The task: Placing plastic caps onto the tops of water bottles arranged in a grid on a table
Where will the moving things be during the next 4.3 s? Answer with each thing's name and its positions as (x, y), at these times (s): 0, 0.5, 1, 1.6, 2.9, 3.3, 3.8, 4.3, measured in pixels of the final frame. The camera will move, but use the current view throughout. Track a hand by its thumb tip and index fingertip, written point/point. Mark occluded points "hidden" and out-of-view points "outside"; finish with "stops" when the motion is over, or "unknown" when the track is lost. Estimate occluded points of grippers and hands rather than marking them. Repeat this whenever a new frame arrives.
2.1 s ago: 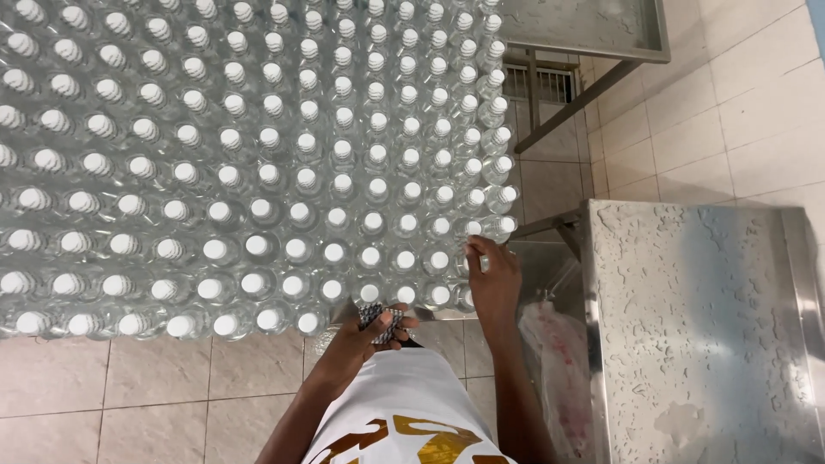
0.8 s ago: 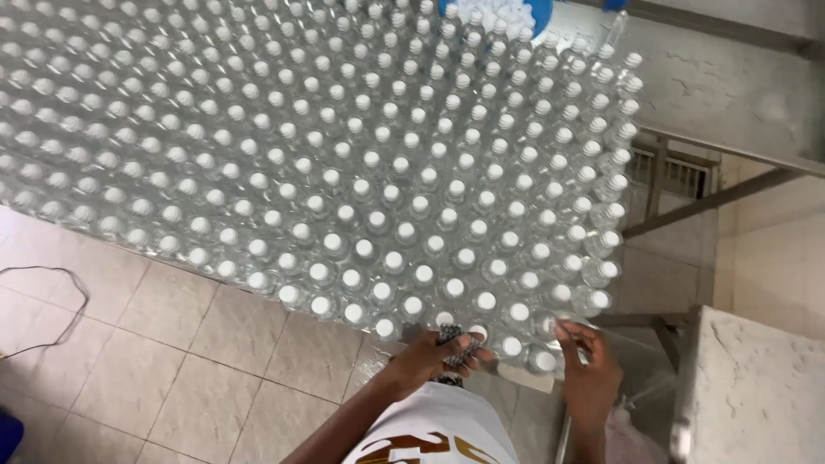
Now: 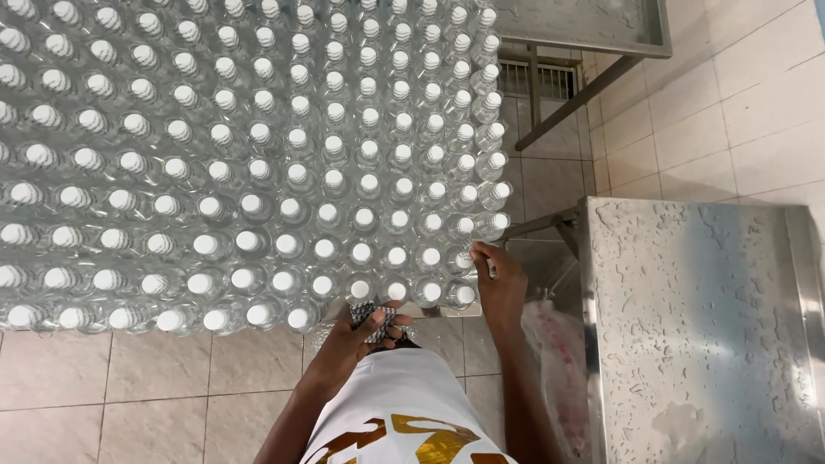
bundle of printed plastic cap seals: (373, 322) (381, 307) (379, 301) (332, 318) (323, 351) (332, 330) (324, 318) (325, 323)
clear plastic cap seal: hidden hidden hidden hidden hidden (407, 271) (426, 261) (429, 258)
left hand: (381, 314)/(391, 303) (389, 298)/(402, 293) (389, 292)/(403, 287) (340, 312)/(362, 304) (331, 350)/(356, 354) (336, 323)/(365, 318) (325, 310)/(351, 304) (328, 315)/(353, 311)
right hand: (475, 255)/(474, 246) (470, 265)/(470, 262) (464, 266)/(467, 255) (463, 273)/(456, 252) (347, 347)/(348, 338) (410, 278)/(414, 264) (427, 263)/(433, 257) (430, 267)/(430, 246)

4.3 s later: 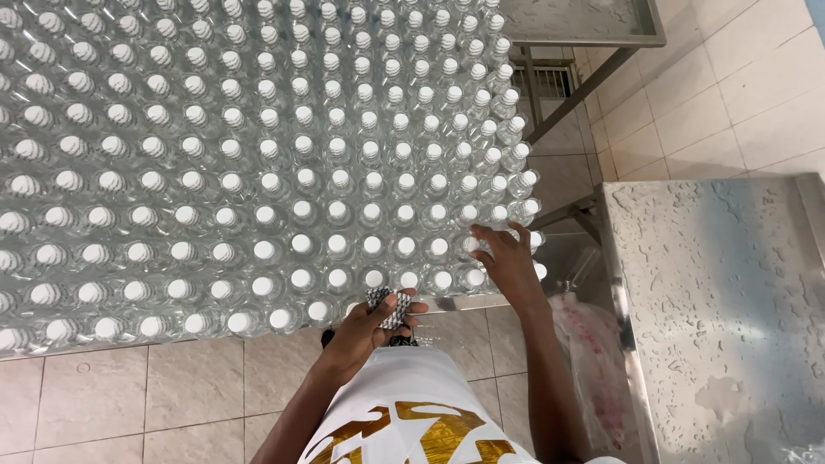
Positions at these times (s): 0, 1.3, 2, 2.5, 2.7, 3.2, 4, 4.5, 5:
bundle of printed plastic cap seals: (389, 307) (393, 315) (370, 309) (377, 309) (381, 309) (371, 313) (353, 309) (355, 309) (358, 315)
clear plastic cap seal: hidden (414, 297) (436, 247) (435, 247) (435, 245) hidden hidden hidden hidden
clear plastic cap seal: hidden hidden hidden hidden hidden (394, 292) (404, 246) (398, 246) (394, 249)
left hand: (394, 298)/(412, 295) (401, 305)/(420, 314) (372, 298)/(393, 292) (379, 299)/(400, 292) (386, 300)/(405, 300) (373, 301)/(394, 301) (351, 296)/(376, 293) (351, 297)/(376, 288) (363, 308)/(387, 308)
right hand: (473, 253)/(472, 232) (418, 300)/(418, 281) (437, 249)/(440, 245) (435, 256)/(433, 229) (394, 310)/(392, 280) (397, 287)/(391, 275) (409, 248)/(407, 243) (401, 255)/(404, 242) (375, 305)/(371, 283)

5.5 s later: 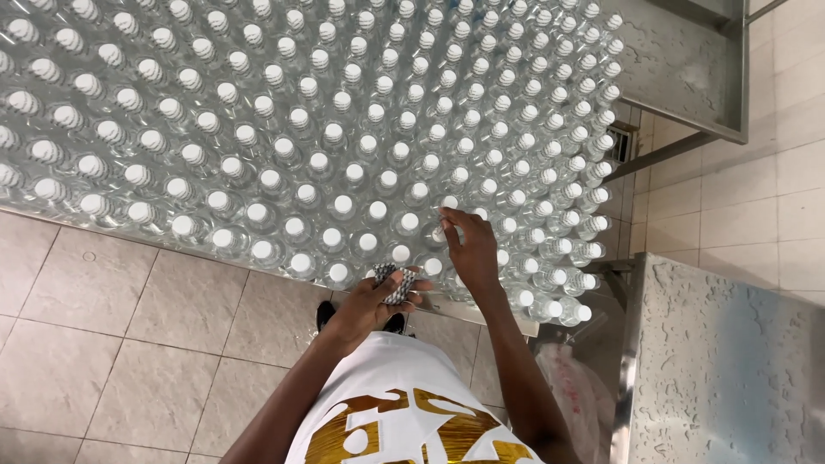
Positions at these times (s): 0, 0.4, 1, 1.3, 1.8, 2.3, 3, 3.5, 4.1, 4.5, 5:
bundle of printed plastic cap seals: (396, 284) (390, 282) (384, 280) (377, 287) (347, 297) (333, 277) (359, 265) (366, 273) (300, 249) (286, 240) (278, 235)
clear plastic cap seal: hidden hidden hidden hidden (373, 286) (405, 218) (408, 216) (406, 211) hidden hidden hidden
clear plastic cap seal: hidden hidden hidden hidden hidden hidden hidden hidden (369, 206) (375, 207) (405, 217)
left hand: (397, 275)/(417, 272) (391, 272)/(412, 269) (385, 273)/(407, 269) (386, 282)/(408, 288) (355, 287)/(377, 301) (339, 266)/(363, 269) (363, 252)/(384, 251) (379, 265)/(398, 277) (301, 238)/(329, 235) (287, 229)/(317, 230) (278, 222)/(312, 227)
right hand: (446, 223)/(441, 212) (439, 242)/(441, 233) (430, 249)/(433, 235) (393, 288)/(394, 269) (378, 282)/(383, 268) (417, 214)/(410, 204) (406, 226)/(407, 208) (381, 271)/(383, 252) (373, 199)/(370, 192) (373, 215)/(381, 199) (402, 227)/(400, 205)

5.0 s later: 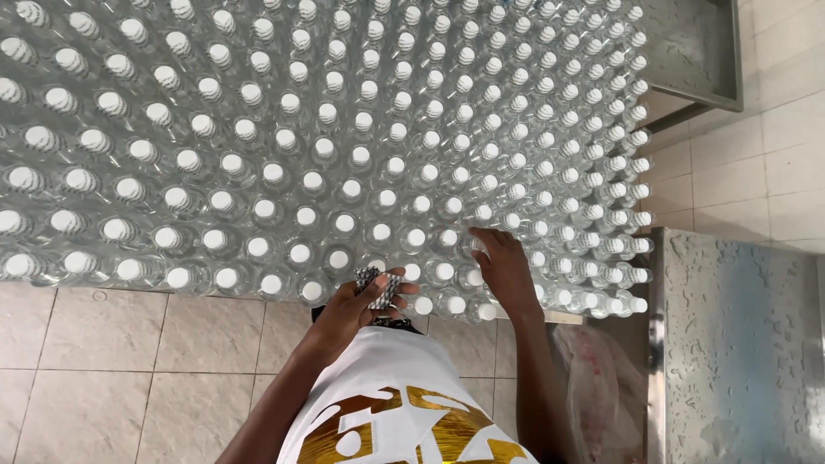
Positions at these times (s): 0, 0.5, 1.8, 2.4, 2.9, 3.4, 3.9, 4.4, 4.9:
bundle of printed plastic cap seals: (378, 287) (383, 292) (345, 285) (348, 295) (461, 341) (509, 376) (548, 399) (613, 401) (574, 401)
left hand: (382, 277)/(404, 272) (391, 283)/(412, 279) (350, 276)/(372, 269) (354, 288)/(378, 286) (474, 338)/(482, 338) (521, 375)/(523, 379) (566, 395)/(547, 394) (624, 396)/(621, 402) (591, 405)/(591, 406)
right hand: (475, 253)/(470, 231) (461, 263)/(465, 243) (417, 238)/(414, 227) (413, 248)/(415, 222) (635, 346)/(645, 338) (734, 422)/(755, 438) (724, 409)/(734, 413) (667, 393)/(663, 381) (587, 410)/(588, 381)

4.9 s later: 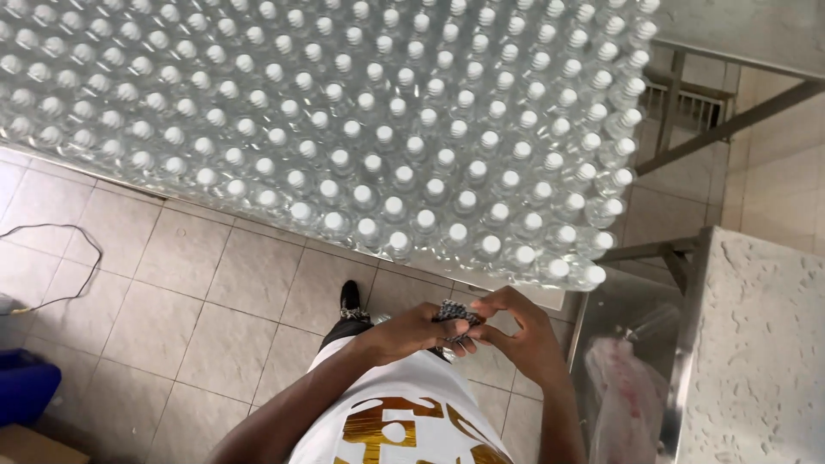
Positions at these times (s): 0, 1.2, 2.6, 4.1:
bundle of printed plastic cap seals: (455, 320) (245, 244) (284, 247) (245, 250)
left hand: (467, 324)/(477, 333) (241, 235)/(276, 235) (282, 239)/(313, 233) (244, 242)/(271, 237)
right hand: (468, 333)/(477, 305) (315, 184)/(319, 176) (320, 196)/(323, 169) (288, 211)/(286, 199)

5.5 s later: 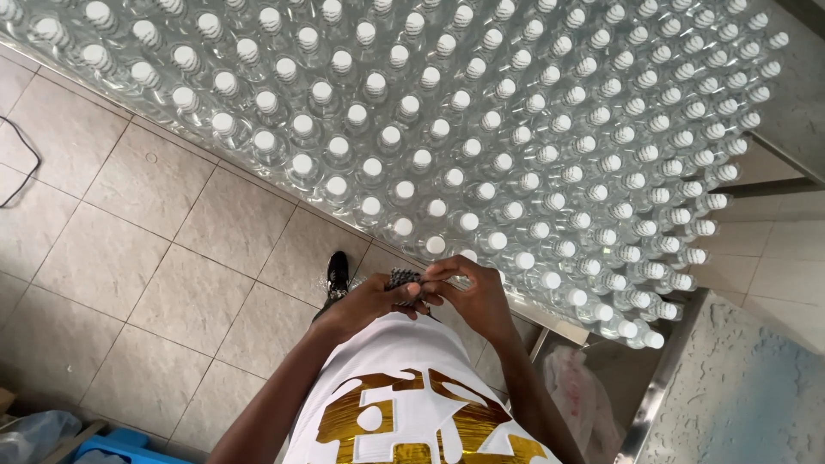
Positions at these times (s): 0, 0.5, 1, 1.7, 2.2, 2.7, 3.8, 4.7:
bundle of printed plastic cap seals: (407, 286) (411, 286) (401, 279) (408, 276) (414, 287) (405, 279) (391, 271) (409, 282)
clear plastic cap seal: hidden (435, 275) (469, 223) (471, 222) hidden hidden hidden hidden
clear plastic cap seal: hidden hidden hidden hidden hidden (429, 271) (434, 247) hidden
left hand: (422, 283)/(429, 301) (424, 281)/(435, 295) (411, 273)/(426, 288) (419, 270)/(430, 287) (431, 290)/(436, 308) (414, 273)/(427, 290) (398, 264)/(413, 280) (419, 281)/(429, 297)
right hand: (426, 286)/(429, 272) (439, 274)/(447, 257) (477, 219)/(478, 207) (468, 240)/(479, 221) (429, 295)/(432, 273) (441, 266)/(442, 247) (433, 260)/(437, 259) (441, 286)/(454, 272)

